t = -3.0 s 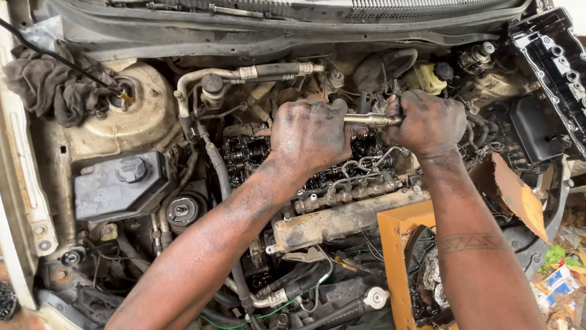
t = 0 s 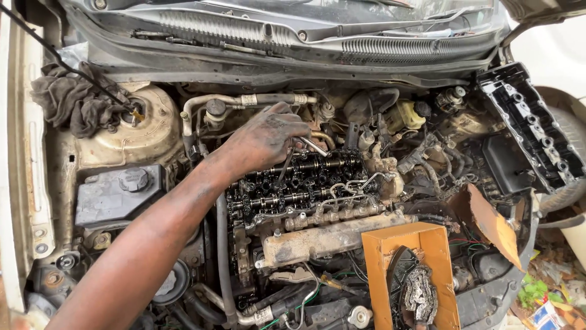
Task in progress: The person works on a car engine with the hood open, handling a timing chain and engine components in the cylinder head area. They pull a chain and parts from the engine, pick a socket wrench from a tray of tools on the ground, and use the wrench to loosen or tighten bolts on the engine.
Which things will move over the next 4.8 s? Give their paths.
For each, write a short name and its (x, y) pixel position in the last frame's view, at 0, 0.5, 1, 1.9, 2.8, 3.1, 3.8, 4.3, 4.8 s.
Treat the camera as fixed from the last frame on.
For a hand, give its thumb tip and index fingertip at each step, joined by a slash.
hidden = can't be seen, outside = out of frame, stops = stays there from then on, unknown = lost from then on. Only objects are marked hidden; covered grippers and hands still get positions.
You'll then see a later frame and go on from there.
T-handle socket wrench: (291, 154) (294, 156) (299, 160) (306, 155) (330, 137) (324, 129) (307, 129) (354, 170) (338, 169)
chrome socket with extension bar: hidden hidden (400, 298) (347, 186) (371, 150) (363, 138) (373, 131) (418, 218) (419, 232)
left hand: (297, 147)/(308, 132) (287, 147)/(291, 145) (300, 139)/(329, 140) (300, 150)/(329, 142) (331, 146)/(323, 142) (319, 137)/(317, 128) (278, 136)/(290, 129) (338, 167)/(370, 165) (355, 159)/(370, 160)

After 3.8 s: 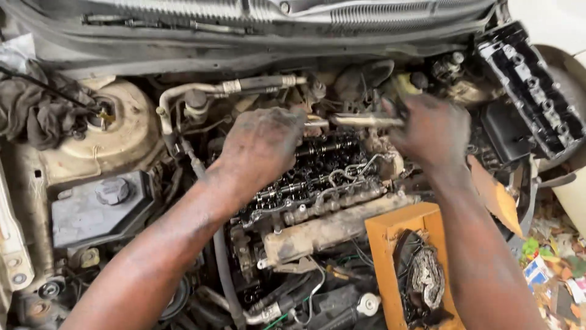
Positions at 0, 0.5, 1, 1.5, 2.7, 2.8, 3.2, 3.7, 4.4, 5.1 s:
T-handle socket wrench: (307, 126) (359, 167) (342, 167) (362, 157) (336, 167) (335, 168) (335, 171) (352, 126) (352, 112) (355, 133)
chrome socket with extension bar: (375, 121) (427, 212) (428, 225) (419, 214) (415, 184) (413, 180) (396, 153) (388, 124) (371, 104) (429, 93)
left hand: (276, 136)/(288, 127) (342, 165)/(376, 160) (360, 155)/(375, 154) (346, 154)/(380, 141) (339, 151)/(369, 138) (343, 154)/(369, 140) (377, 150)/(363, 137) (360, 137)/(345, 120) (351, 143)/(352, 133) (356, 137)/(345, 146)
right hand: (391, 119)/(407, 117) (439, 225)/(452, 228) (431, 239)/(445, 256) (420, 238)/(433, 240) (424, 210)/(434, 192) (424, 208)/(433, 190) (401, 165)/(410, 151) (393, 129)/(404, 119) (371, 94)/(382, 96) (428, 80)/(443, 95)

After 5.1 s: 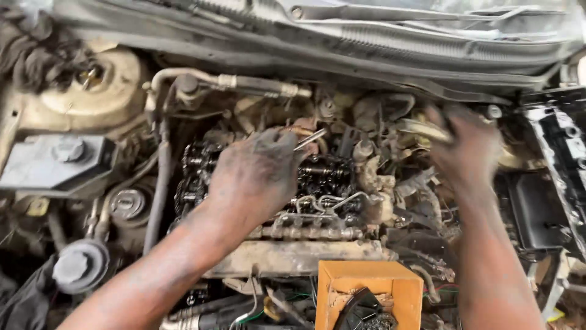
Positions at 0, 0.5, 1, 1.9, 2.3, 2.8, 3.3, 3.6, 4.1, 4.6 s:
T-handle socket wrench: (298, 147) (297, 161) (294, 166) (314, 153) (304, 151) (278, 166) (312, 129) (321, 127) (323, 123) (297, 141)
chrome socket with extension bar: (430, 131) (436, 221) (442, 316) (372, 199) (365, 175) (351, 148) (368, 140) (369, 135) (371, 129) (342, 121)
left hand: (297, 151)/(284, 158) (291, 146)/(311, 127) (289, 149)/(315, 150) (298, 161)/(314, 137) (314, 155)/(316, 139) (318, 132)/(301, 124) (333, 139)/(310, 125) (336, 133)/(311, 126) (308, 131)/(307, 111) (297, 147)/(290, 148)

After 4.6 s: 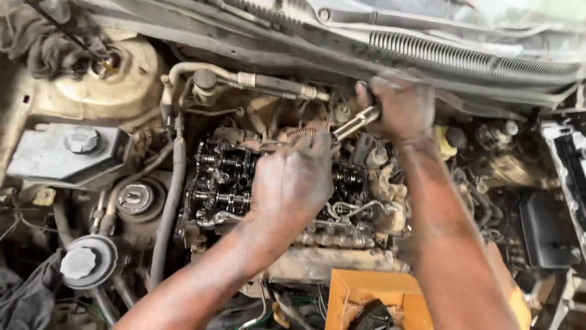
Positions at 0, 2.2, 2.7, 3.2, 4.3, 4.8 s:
T-handle socket wrench: (325, 142) hidden hidden (145, 279) (237, 173) (243, 174)
chrome socket with extension bar: (362, 120) (357, 195) (362, 204) (315, 208) (331, 215) (323, 216)
bent metal fuel injector pipe: hidden (311, 239) (311, 239) (305, 225) stops
right hand: (358, 86)/(381, 104) (358, 211)/(367, 218) (367, 222)/(373, 213) (315, 225)/(327, 233) (330, 233)/(336, 238) (328, 233)/(336, 237)

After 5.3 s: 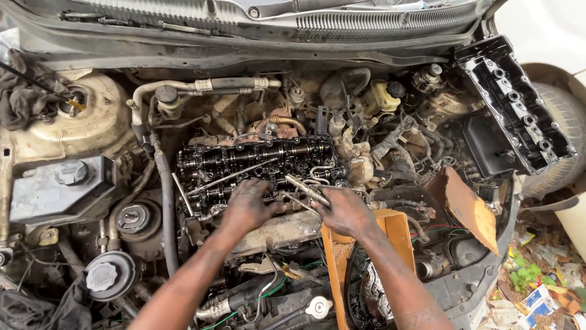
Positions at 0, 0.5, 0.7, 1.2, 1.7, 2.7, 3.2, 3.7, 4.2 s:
chrome socket with extension bar: (309, 192) (308, 193) (308, 193) (308, 191) (307, 190) (316, 185) (342, 155) (326, 183) (337, 185)
bent metal fuel injector pipe: (297, 201) (274, 198) (260, 208) (262, 210) hidden hidden hidden hidden hidden
looped metal fuel injector pipe: hidden hidden hidden hidden hidden (306, 191) (327, 184) (317, 186) (320, 197)
left hand: (278, 208)/(271, 193) (277, 205)/(279, 204) (280, 206)/(287, 193) (276, 202)/(283, 192) (289, 237)/(283, 223) (299, 205)/(289, 200) (317, 211)/(308, 181) (310, 198)/(312, 186) (303, 200)/(315, 182)
right hand: (314, 205)/(324, 208) (307, 210)/(320, 200) (309, 207)/(322, 199) (310, 207)/(322, 199) (311, 205)/(323, 197) (322, 205)/(324, 208) (346, 172)/(352, 161) (332, 199)/(340, 200) (340, 202)/(349, 205)

